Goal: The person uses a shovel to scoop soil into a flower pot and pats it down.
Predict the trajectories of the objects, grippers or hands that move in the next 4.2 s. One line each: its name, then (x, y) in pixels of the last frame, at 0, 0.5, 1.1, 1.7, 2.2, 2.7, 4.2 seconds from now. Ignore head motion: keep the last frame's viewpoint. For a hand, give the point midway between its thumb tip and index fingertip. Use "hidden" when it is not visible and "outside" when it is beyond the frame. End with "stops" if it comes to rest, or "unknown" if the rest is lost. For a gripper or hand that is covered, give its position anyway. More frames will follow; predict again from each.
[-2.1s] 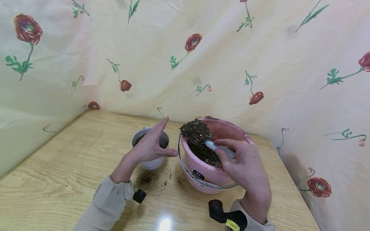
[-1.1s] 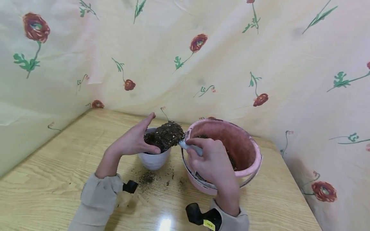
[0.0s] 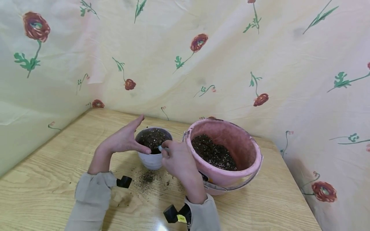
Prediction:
light blue garden trowel: (160, 147) (159, 147) (155, 144) (153, 141) (152, 136) (153, 132) (224, 126)
right hand: (168, 148) (168, 149) (167, 147) (167, 145) (170, 140) (172, 138) (240, 133)

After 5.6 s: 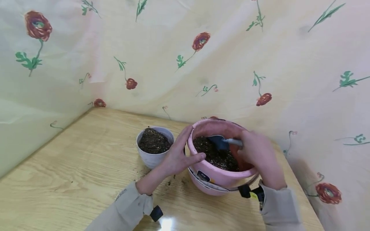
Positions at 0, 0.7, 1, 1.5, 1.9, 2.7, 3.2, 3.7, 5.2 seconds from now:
light blue garden trowel: (225, 142) (222, 136) (222, 136) (221, 138) (219, 142) (220, 155) (220, 159) (219, 156) (219, 156)
right hand: (247, 147) (240, 136) (241, 136) (235, 139) (235, 142) (235, 154) (235, 158) (233, 156) (228, 159)

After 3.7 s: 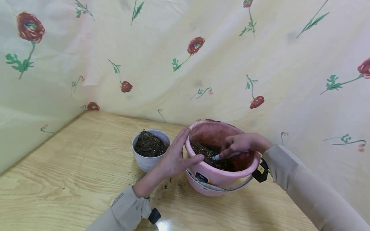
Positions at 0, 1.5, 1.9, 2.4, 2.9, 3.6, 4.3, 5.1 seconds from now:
light blue garden trowel: (215, 158) (215, 157) (218, 154) (223, 154) (227, 149) (229, 144) (231, 138) (225, 136)
right hand: (229, 157) (224, 160) (229, 159) (235, 159) (238, 153) (243, 150) (241, 143) (236, 141)

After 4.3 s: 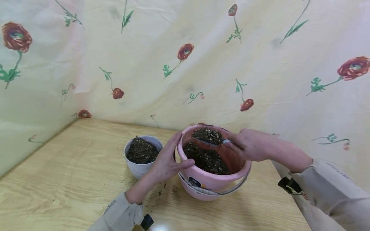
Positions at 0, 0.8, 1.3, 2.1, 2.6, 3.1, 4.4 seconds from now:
light blue garden trowel: (221, 141) (215, 139) (210, 135) (199, 130) (195, 128) (194, 127) (173, 128)
right hand: (231, 145) (226, 144) (217, 135) (212, 137) (208, 135) (209, 133) (185, 135)

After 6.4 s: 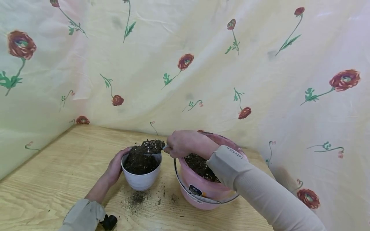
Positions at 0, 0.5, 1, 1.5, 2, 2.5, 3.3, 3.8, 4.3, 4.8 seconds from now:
light blue garden trowel: (162, 148) (159, 151) (158, 153) (156, 155) (155, 155) (154, 152) (159, 147) (162, 152) (165, 152) (172, 150)
small white flower pot: (141, 168) (139, 171) (138, 173) (138, 174) (137, 174) (137, 174) (138, 174) (139, 175) stops
right hand: (176, 152) (174, 155) (172, 157) (171, 158) (170, 156) (170, 153) (175, 149) (179, 155) (182, 156) (190, 155)

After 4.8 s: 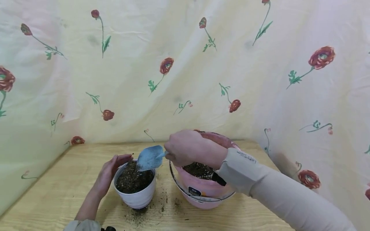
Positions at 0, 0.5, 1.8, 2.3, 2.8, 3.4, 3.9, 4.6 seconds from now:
light blue garden trowel: (160, 155) (178, 148) (219, 153) (220, 154) (213, 154) (205, 155) (206, 163) (210, 168)
left hand: (129, 155) (136, 143) (181, 135) (189, 136) (188, 139) (189, 139) stops
right hand: (178, 156) (194, 151) (233, 149) (226, 144) (221, 146) (217, 153) (220, 161) (219, 169)

